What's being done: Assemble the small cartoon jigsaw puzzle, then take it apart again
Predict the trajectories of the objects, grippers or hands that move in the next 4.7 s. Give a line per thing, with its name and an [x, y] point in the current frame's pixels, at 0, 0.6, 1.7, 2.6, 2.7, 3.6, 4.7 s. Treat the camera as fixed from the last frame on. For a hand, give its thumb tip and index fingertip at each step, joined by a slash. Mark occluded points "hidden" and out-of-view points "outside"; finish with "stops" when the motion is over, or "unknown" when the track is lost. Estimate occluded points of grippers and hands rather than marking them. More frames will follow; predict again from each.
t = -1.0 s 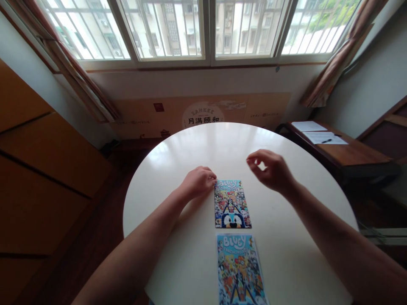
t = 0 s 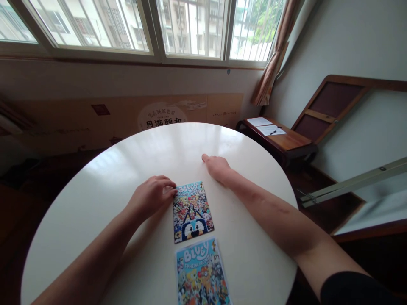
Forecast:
small blue jigsaw piece: [177, 189] [177, 189] [177, 189] [175, 190] [175, 189] [168, 184] hidden
left hand: [177, 191]/[177, 191] [176, 191]/[176, 191] [172, 191]/[174, 191] [170, 190]/[173, 189] [169, 190]/[173, 189] [170, 185]/[172, 185] [177, 191]/[181, 190]
right hand: [203, 169]/[206, 163] [206, 172]/[203, 168] [192, 197]/[183, 194] [191, 198]/[182, 195] [191, 198]/[183, 196] [192, 199]/[183, 192] [191, 198]/[186, 193]

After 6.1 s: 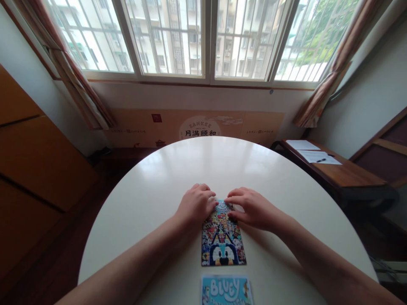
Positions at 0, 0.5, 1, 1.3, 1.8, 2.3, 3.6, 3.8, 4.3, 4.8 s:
small blue jigsaw piece: [220, 202] [220, 202] [219, 201] [198, 186] [194, 184] [197, 184] hidden hidden hidden hidden
small blue jigsaw piece: hidden hidden hidden [222, 202] [222, 202] [222, 202] [224, 202] [223, 201] [195, 183] [192, 183]
left hand: [216, 202]/[216, 201] [215, 203]/[216, 202] [214, 201]/[217, 201] [199, 187]/[200, 187] [195, 186]/[195, 186] [195, 185]/[197, 184] [218, 202]/[219, 202] [218, 199]/[219, 200] [193, 182]/[192, 184] [190, 182]/[190, 185]

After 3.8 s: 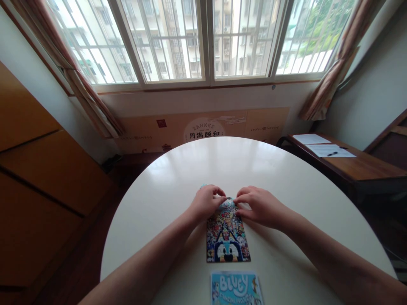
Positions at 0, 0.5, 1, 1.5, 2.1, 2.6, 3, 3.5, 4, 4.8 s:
small blue jigsaw piece: [228, 199] [201, 183] [198, 183] [201, 183] [202, 186] [202, 186] [202, 186] [202, 186] [202, 186] hidden
small blue jigsaw piece: hidden [232, 202] [232, 202] [232, 202] [232, 202] [232, 202] [232, 202] [233, 200] [233, 194] [213, 183]
left hand: [224, 198]/[225, 199] [199, 182]/[198, 185] [196, 183]/[196, 185] [198, 182]/[198, 186] [196, 181]/[198, 182] [225, 212]/[230, 210] [226, 212]/[234, 210] [225, 211]/[234, 210] [225, 210]/[231, 209] [209, 185]/[212, 183]
right hand: [238, 212]/[234, 207] [237, 212]/[234, 207] [237, 212]/[234, 208] [237, 212]/[233, 207] [237, 212]/[233, 207] [235, 206]/[233, 201] [235, 205]/[234, 201] [234, 205]/[234, 200] [234, 194]/[236, 193] [235, 192]/[233, 186]

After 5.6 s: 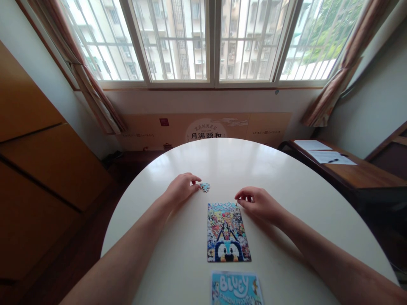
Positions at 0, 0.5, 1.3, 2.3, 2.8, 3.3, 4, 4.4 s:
small blue jigsaw piece: [211, 206] [211, 206] [211, 205] [201, 189] hidden hidden hidden hidden
small blue jigsaw piece: [217, 206] [217, 206] [217, 206] [217, 206] [217, 206] [217, 206] [213, 196] [201, 184]
left hand: [198, 186]/[201, 183] [210, 205]/[210, 202] [207, 205]/[209, 208] [200, 187]/[199, 190] [211, 194]/[211, 194] [216, 206]/[218, 206] [213, 195]/[214, 194] [199, 183]/[199, 181]
right hand: [240, 201]/[236, 201] [233, 213]/[224, 208] [228, 227]/[219, 220] [228, 227]/[218, 221] [228, 224]/[219, 216] [230, 225]/[224, 220] stops

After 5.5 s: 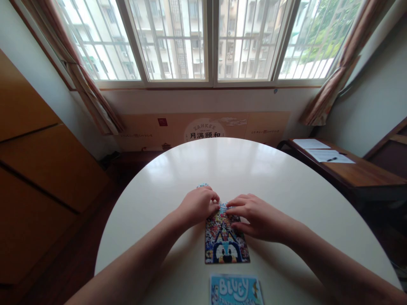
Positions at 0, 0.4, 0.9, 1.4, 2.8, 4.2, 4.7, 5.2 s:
small blue jigsaw piece: [222, 207] [223, 208] [223, 205] [222, 205] [203, 187] hidden hidden hidden
left hand: [217, 206]/[219, 206] [219, 208]/[220, 207] [217, 206]/[220, 206] [219, 203]/[219, 206] [198, 180]/[199, 181] [223, 206]/[225, 203] stops

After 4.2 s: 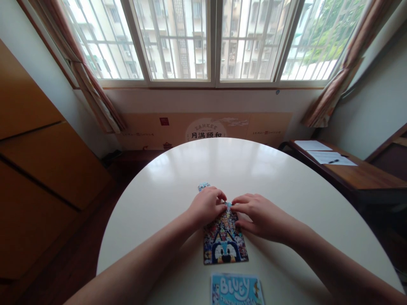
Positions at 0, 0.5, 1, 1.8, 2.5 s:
small blue jigsaw piece: [228, 205] [228, 204] [227, 204] [218, 190] [202, 184]
left hand: [224, 206]/[226, 203] [223, 207]/[226, 203] [223, 204]/[227, 202] [215, 190]/[217, 189] [200, 183]/[200, 183]
right hand: [238, 223]/[231, 216] [238, 223]/[231, 216] [238, 224]/[231, 216] [237, 211]/[229, 204] [238, 209]/[234, 213]

